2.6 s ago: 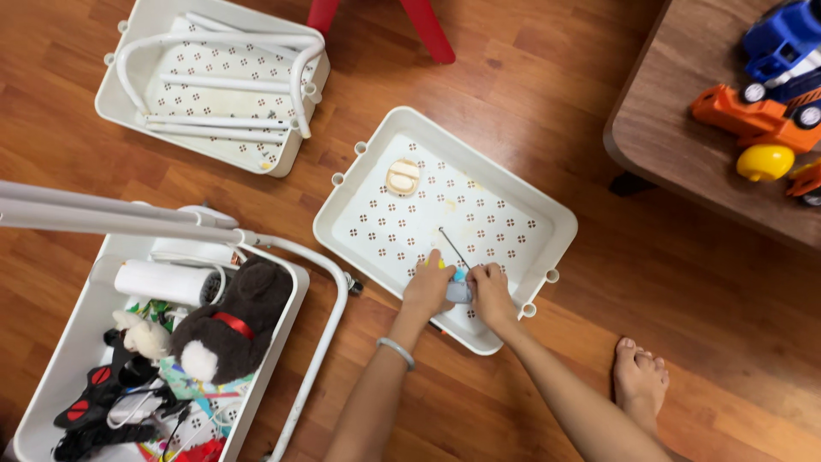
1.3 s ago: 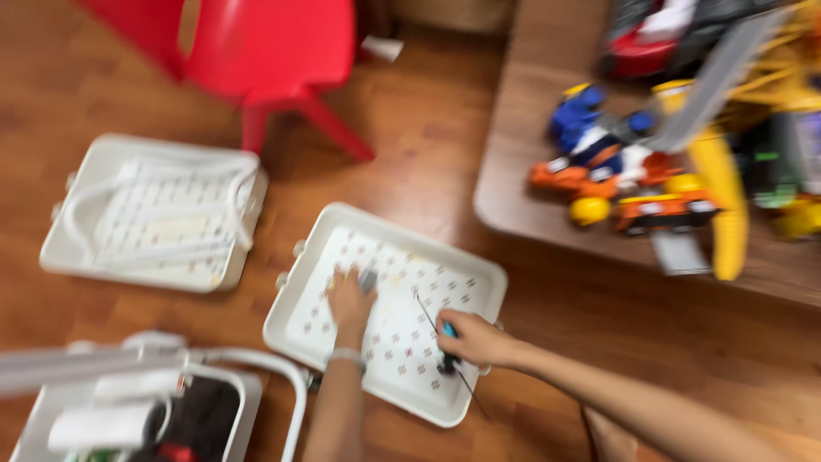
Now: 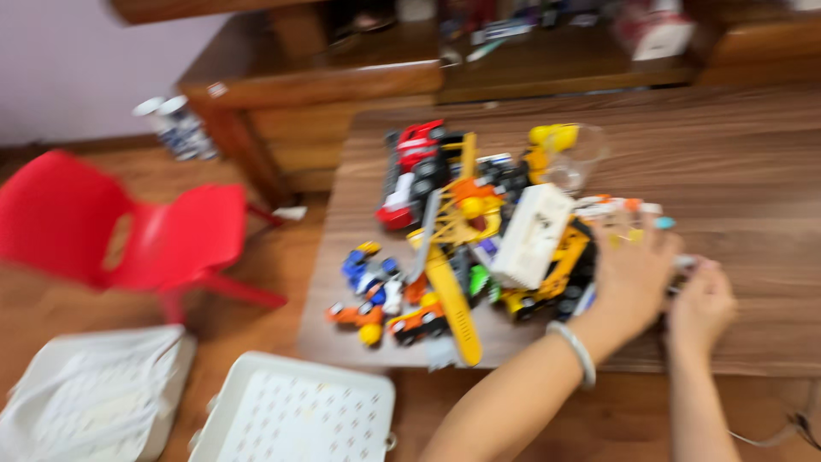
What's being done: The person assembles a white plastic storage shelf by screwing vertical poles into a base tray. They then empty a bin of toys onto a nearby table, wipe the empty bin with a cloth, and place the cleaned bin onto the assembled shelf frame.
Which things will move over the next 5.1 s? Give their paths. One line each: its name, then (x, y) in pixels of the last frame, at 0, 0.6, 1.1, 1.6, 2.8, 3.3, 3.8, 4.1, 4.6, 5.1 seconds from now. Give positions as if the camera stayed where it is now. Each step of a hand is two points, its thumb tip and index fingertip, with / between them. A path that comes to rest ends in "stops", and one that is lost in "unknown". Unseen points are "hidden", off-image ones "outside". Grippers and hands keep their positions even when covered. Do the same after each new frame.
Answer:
white perforated plastic bin: (301, 417) (301, 417) (301, 417) (301, 417) (309, 416) (315, 422) (319, 418) (320, 420) (326, 411) (331, 411)
pinkish-beige cloth: hidden hidden outside outside outside outside outside (297, 443) (272, 448) outside
left hand: (663, 293)/(663, 239) outside outside outside outside outside outside outside outside outside

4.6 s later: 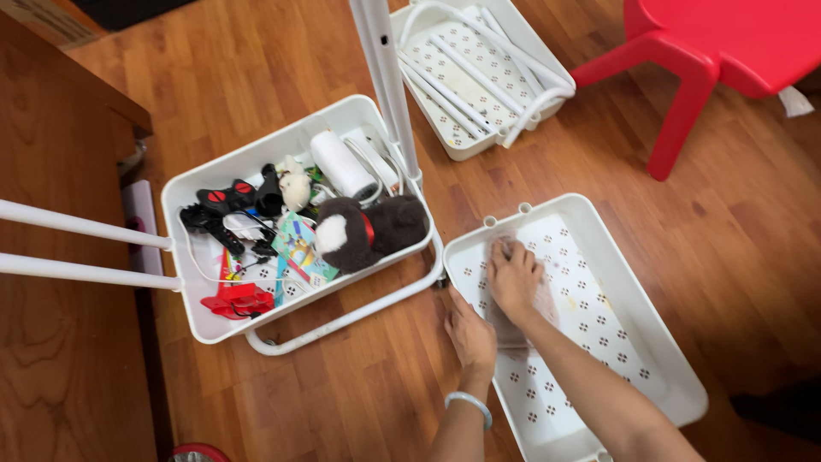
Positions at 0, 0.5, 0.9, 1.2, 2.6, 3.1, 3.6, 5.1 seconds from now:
white perforated plastic bin: (573, 331) (574, 335) (566, 334) (558, 331) (544, 333) (549, 334) (552, 335) (570, 363)
pinkish-beige cloth: (522, 298) (512, 306) (521, 354) (576, 393) (569, 369) (544, 438) (536, 453) outside
left hand: (474, 314)/(449, 286) (473, 313)/(452, 286) (478, 313)/(452, 287) (477, 320)/(449, 291) (475, 322)/(451, 294) (476, 326)/(453, 294) (490, 349)/(461, 313) (467, 347)/(466, 306)
right hand: (491, 267)/(494, 244) (471, 279)/(467, 256) (478, 340)/(475, 305) (547, 391)/(561, 362) (556, 340)/(568, 312) (498, 418)/(506, 390) (474, 430)/(492, 420) outside/(486, 454)

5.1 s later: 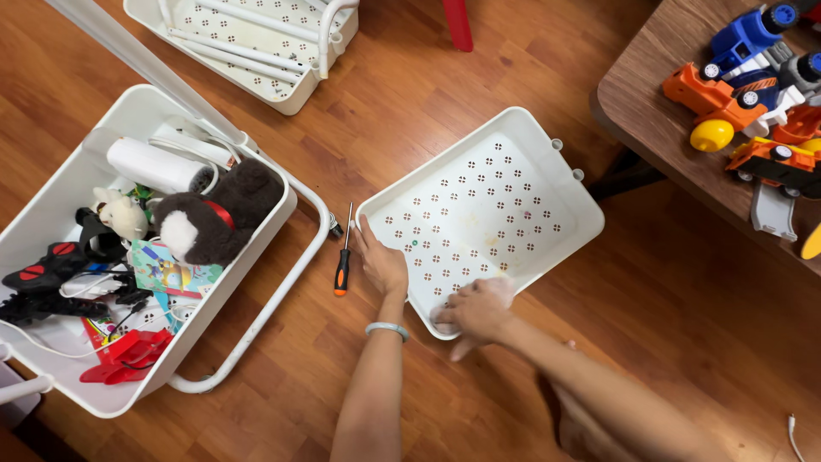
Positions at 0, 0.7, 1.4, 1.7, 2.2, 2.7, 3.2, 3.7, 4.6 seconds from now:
white perforated plastic bin: (478, 221) (486, 209) (456, 214) (449, 214) (450, 209) (454, 204) (458, 203) (447, 208) (454, 206)
pinkish-beige cloth: (477, 303) (578, 283) (535, 287) (545, 272) (471, 181) (451, 249) (421, 169) (423, 160) (447, 281)
left hand: (383, 249)/(361, 215) (397, 264)/(345, 264) (397, 249)/(367, 227) (392, 244)/(364, 219) (392, 235)/(366, 205) (390, 230)/(366, 201) (388, 229)/(369, 202) (386, 231)/(364, 202) (384, 221)/(365, 203)
right hand: (462, 359)/(445, 320) (531, 298)/(526, 287) (492, 311)/(470, 295) (497, 294)/(506, 290) (457, 175)/(461, 162) (435, 265)/(417, 244) (384, 167)/(385, 150) (393, 164)/(380, 158) (421, 295)/(416, 288)

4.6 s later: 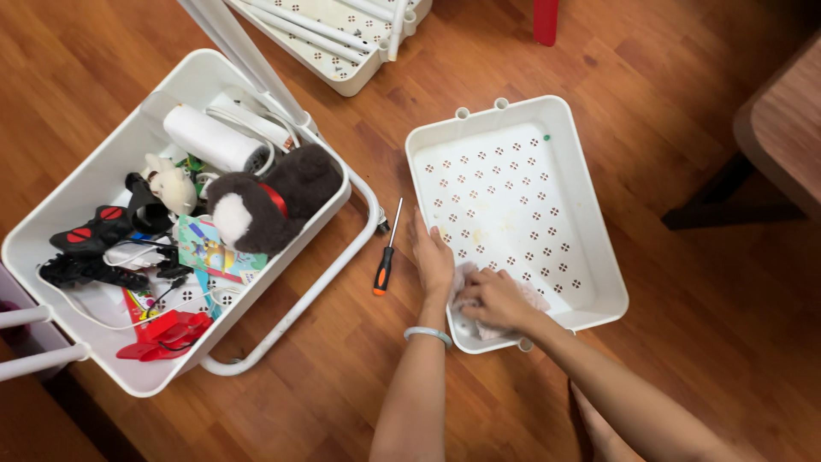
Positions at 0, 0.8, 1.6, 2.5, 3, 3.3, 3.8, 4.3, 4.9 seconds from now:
white perforated plastic bin: (516, 223) (515, 232) (517, 230) (520, 216) (522, 225) (528, 234) (517, 241) stops
pinkish-beige cloth: (494, 303) (539, 288) (516, 284) (471, 202) (518, 272) (508, 270) (450, 141) (531, 131) (570, 286)
left hand: (434, 228)/(417, 206) (433, 237)/(416, 211) (434, 240)/(417, 214) (439, 221)/(419, 202) (434, 225)/(416, 209) (436, 228)/(412, 221) (431, 237)/(416, 226) (432, 235)/(413, 218) (436, 240)/(417, 219)
right hand: (464, 314)/(458, 305) (565, 255)/(556, 261) (541, 241)/(564, 236) (428, 197)/(423, 168) (476, 285)/(454, 268) (502, 264)/(473, 251) (424, 151)/(414, 138) (553, 118)/(563, 107) (602, 287)/(612, 287)

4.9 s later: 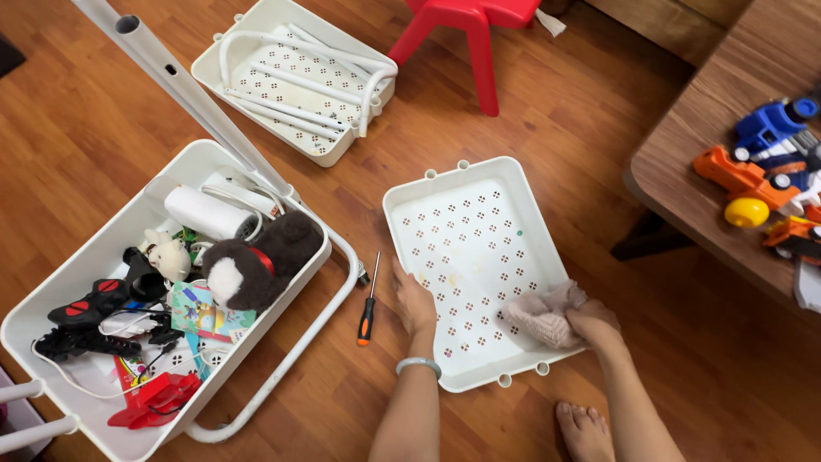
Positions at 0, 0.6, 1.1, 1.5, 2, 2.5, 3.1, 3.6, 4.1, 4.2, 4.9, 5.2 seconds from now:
white perforated plastic bin: (481, 272) (475, 276) (482, 282) (482, 282) (482, 282) (483, 291) (299, 392) hidden hidden hidden hidden hidden
pinkish-beige cloth: (544, 316) (536, 314) (496, 303) (422, 299) (353, 438) outside stops
white shelf frame with poles and filled base tray: (167, 303) (167, 303) (167, 303) (167, 303) (167, 303) (167, 303) (167, 303) (167, 303) (162, 330) (160, 337) (281, 457) outside
left hand: (411, 278)/(393, 260) (420, 279)/(384, 266) (402, 292)/(433, 285) (374, 349)/(374, 324) (295, 443)/(281, 450) (426, 316)/(420, 320) outside/(91, 448) unknown
right hand: (565, 309)/(575, 309) (557, 317)/(566, 292) (563, 275)/(523, 262) (466, 273)/(455, 258) (374, 460)/(354, 435) (529, 242)/(539, 228) (355, 113)/(346, 71) (176, 124)/(169, 96) (168, 147)/(182, 116) (190, 152)/(206, 118) (486, 300)/(488, 274) outside/(539, 423)

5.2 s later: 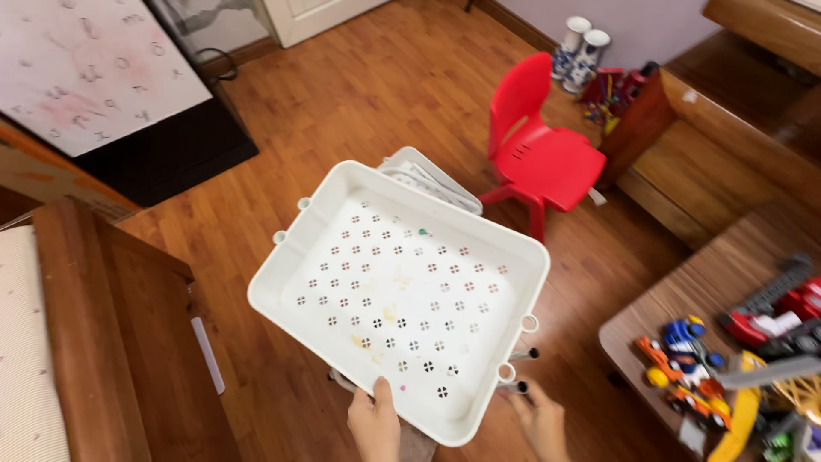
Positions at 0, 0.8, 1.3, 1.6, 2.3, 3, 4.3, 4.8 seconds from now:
white perforated plastic bin: (400, 298) (399, 382) (376, 456) (392, 415) (377, 383) (371, 402) (351, 393) (350, 388)
white shelf frame with poles and filled base tray: (494, 379) outside stops
left hand: (380, 379)/(377, 375) outside/(385, 450) outside/(392, 431) (393, 442)/(402, 406) outside/(382, 442) outside/(348, 436) outside/(311, 422) outside/(314, 423)
right hand: (507, 392)/(511, 382) outside outside outside outside/(521, 455) outside outside outside

